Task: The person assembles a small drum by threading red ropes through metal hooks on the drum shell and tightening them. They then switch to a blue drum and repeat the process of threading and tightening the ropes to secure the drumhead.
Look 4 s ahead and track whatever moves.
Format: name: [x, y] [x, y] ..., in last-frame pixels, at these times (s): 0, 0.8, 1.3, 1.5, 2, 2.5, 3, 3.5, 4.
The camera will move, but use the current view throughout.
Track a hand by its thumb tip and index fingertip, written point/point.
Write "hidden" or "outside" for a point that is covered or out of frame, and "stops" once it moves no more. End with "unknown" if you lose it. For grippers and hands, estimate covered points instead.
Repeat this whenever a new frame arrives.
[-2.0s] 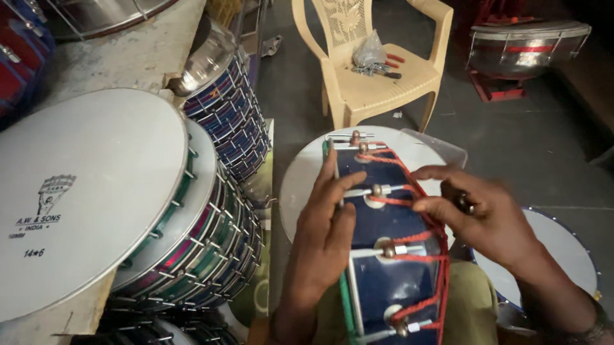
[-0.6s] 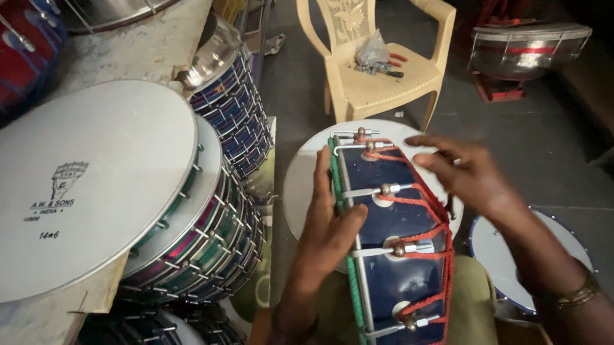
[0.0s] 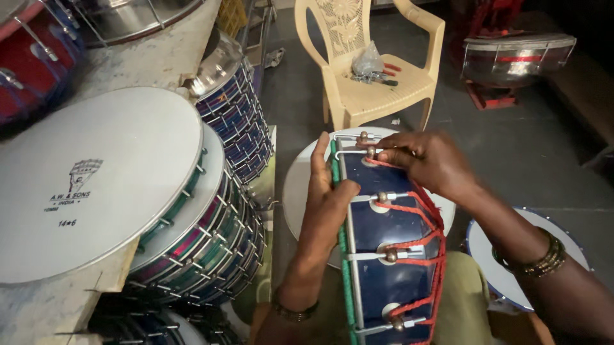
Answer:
blue drum with red ropes and green rim: [389, 240] [382, 200] [387, 211] [384, 210] [382, 212] [383, 211] [381, 211] [384, 218] [388, 218]
left hand: [354, 185]/[328, 134] [365, 208]/[341, 162] [380, 232]/[359, 187] [377, 230]/[352, 185] [372, 245]/[366, 224] [370, 247]/[364, 225] [370, 249]/[361, 224] [384, 217]/[366, 160] [367, 230]/[370, 174]
right hand: [385, 157]/[380, 148] [395, 183]/[394, 166] [409, 223]/[408, 209] [406, 219]/[406, 205] [409, 239]/[406, 223] [407, 240]/[404, 222] [407, 238]/[403, 219] [410, 253]/[407, 231] [406, 207]/[407, 189]

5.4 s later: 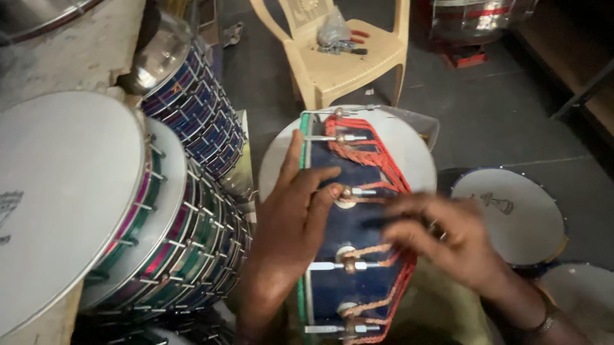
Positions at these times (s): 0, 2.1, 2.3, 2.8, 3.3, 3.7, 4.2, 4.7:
blue drum with red ropes and green rim: [353, 230] [339, 185] [351, 204] [336, 212] [330, 220] [328, 222] stops
left hand: [331, 188]/[331, 170] [287, 232]/[285, 224] [289, 233]/[290, 223] [306, 234]/[275, 174] [300, 227]/[289, 180] [291, 203]/[296, 189] [282, 204]/[288, 192] [289, 218]/[289, 196]
right hand: [386, 230]/[382, 204] [379, 259]/[355, 237] [378, 231]/[360, 211] [358, 198]/[355, 184] [367, 200]/[365, 189] [355, 207]/[347, 179] [373, 229]/[354, 195] [358, 211]/[351, 193]

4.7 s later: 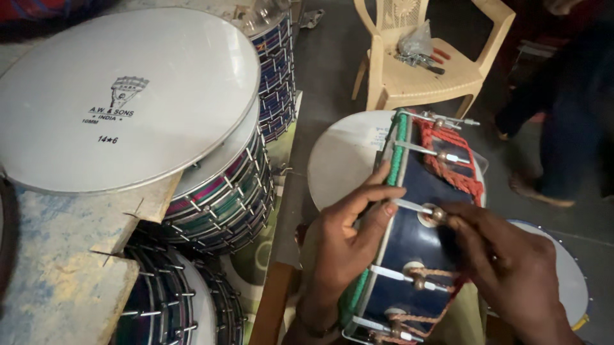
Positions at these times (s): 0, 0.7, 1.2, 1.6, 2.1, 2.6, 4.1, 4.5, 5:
blue drum with red ropes and green rim: [420, 228] [427, 232] [432, 236] [422, 233] [428, 232] [428, 237] stops
left hand: [395, 210]/[400, 189] [404, 220]/[409, 208] [407, 223]/[411, 209] [406, 221]/[402, 210] [408, 221]/[405, 212] [390, 223]/[397, 192] [419, 238]/[414, 224] [416, 239]/[412, 227] [411, 234]/[404, 223]
right hand: [454, 227]/[452, 207] [456, 244]/[464, 214] [468, 255]/[461, 223] [452, 251]/[460, 214] [474, 284]/[460, 242] [468, 262]/[466, 242] [460, 270]/[469, 247] [462, 277]/[474, 255] [457, 274]/[474, 252]

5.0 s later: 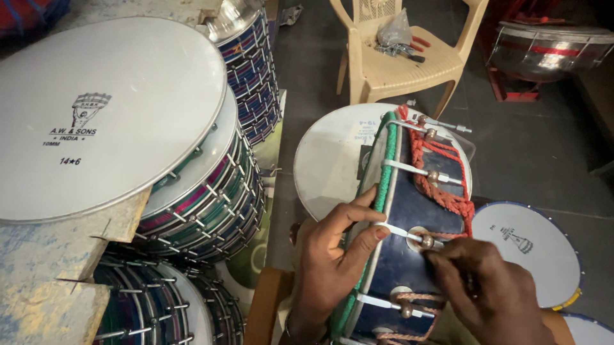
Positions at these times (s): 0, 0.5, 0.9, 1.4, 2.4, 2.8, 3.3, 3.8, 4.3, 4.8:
blue drum with red ropes and green rim: [409, 230] [408, 229] [410, 229] [408, 231] [414, 234] [420, 235] [421, 215] [422, 187] [449, 205] [445, 204]
left hand: [385, 229]/[379, 218] [384, 228]/[376, 218] [385, 229]/[379, 218] [374, 233]/[375, 219] [402, 265]/[381, 194] [395, 232]/[401, 222] [381, 189]/[390, 177] [382, 174]/[390, 137] [449, 184]/[465, 160] [451, 208]/[462, 189]
right hand: [438, 264]/[452, 241] [440, 265]/[446, 241] [439, 264]/[448, 242] [438, 261]/[441, 240] [449, 264]/[461, 261] [458, 258]/[475, 261] [465, 226]/[462, 212] [462, 173]/[463, 160] [511, 166]/[499, 156] [511, 179]/[498, 166]

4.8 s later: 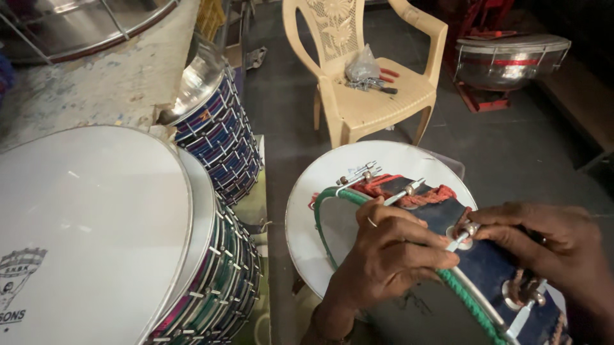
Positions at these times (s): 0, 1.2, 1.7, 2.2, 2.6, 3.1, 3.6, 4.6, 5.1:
blue drum with red ropes and green rim: [436, 268] [452, 316] [445, 312] [443, 308] [442, 306] [442, 306] [445, 308] [441, 308] [439, 307]
metal wrench: hidden [508, 287] [498, 289] [491, 303] [481, 262] [496, 290] [467, 255] [452, 244] [490, 301]
left hand: [444, 280]/[450, 262] [403, 302]/[390, 287] [398, 299]/[387, 284] [400, 298]/[386, 283] [403, 299]/[387, 285] [404, 304]/[386, 287] [408, 304]/[391, 291] stops
right hand: [495, 229]/[479, 215] outside/[584, 269] [561, 336]/[572, 322] [527, 317]/[536, 317] [502, 239]/[498, 239] [558, 306]/[557, 309] [461, 208]/[459, 201] [431, 206]/[428, 204] [558, 342]/[548, 323]

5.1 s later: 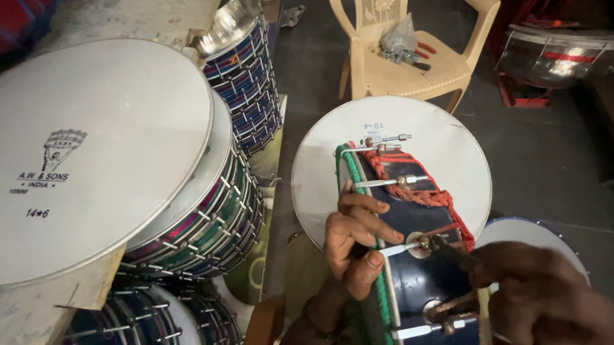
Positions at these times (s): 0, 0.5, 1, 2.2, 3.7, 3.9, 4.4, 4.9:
metal wrench: [463, 256] [447, 201] [466, 256] [439, 208] [488, 223] [463, 249] [481, 215] [493, 273]
left hand: [379, 247]/[366, 235] [387, 250]/[376, 238] [379, 250]/[367, 239] [386, 256]/[374, 244] [380, 249]/[369, 237] [382, 252]/[371, 240] [419, 257]/[409, 250] [405, 259]/[397, 249]
right hand: [520, 300]/[515, 284] [454, 153]/[445, 149] [498, 266]/[508, 271] [424, 159]/[418, 166] [539, 199]/[521, 206] [497, 273]/[501, 274] [481, 162]/[481, 180] [503, 308]/[513, 299]

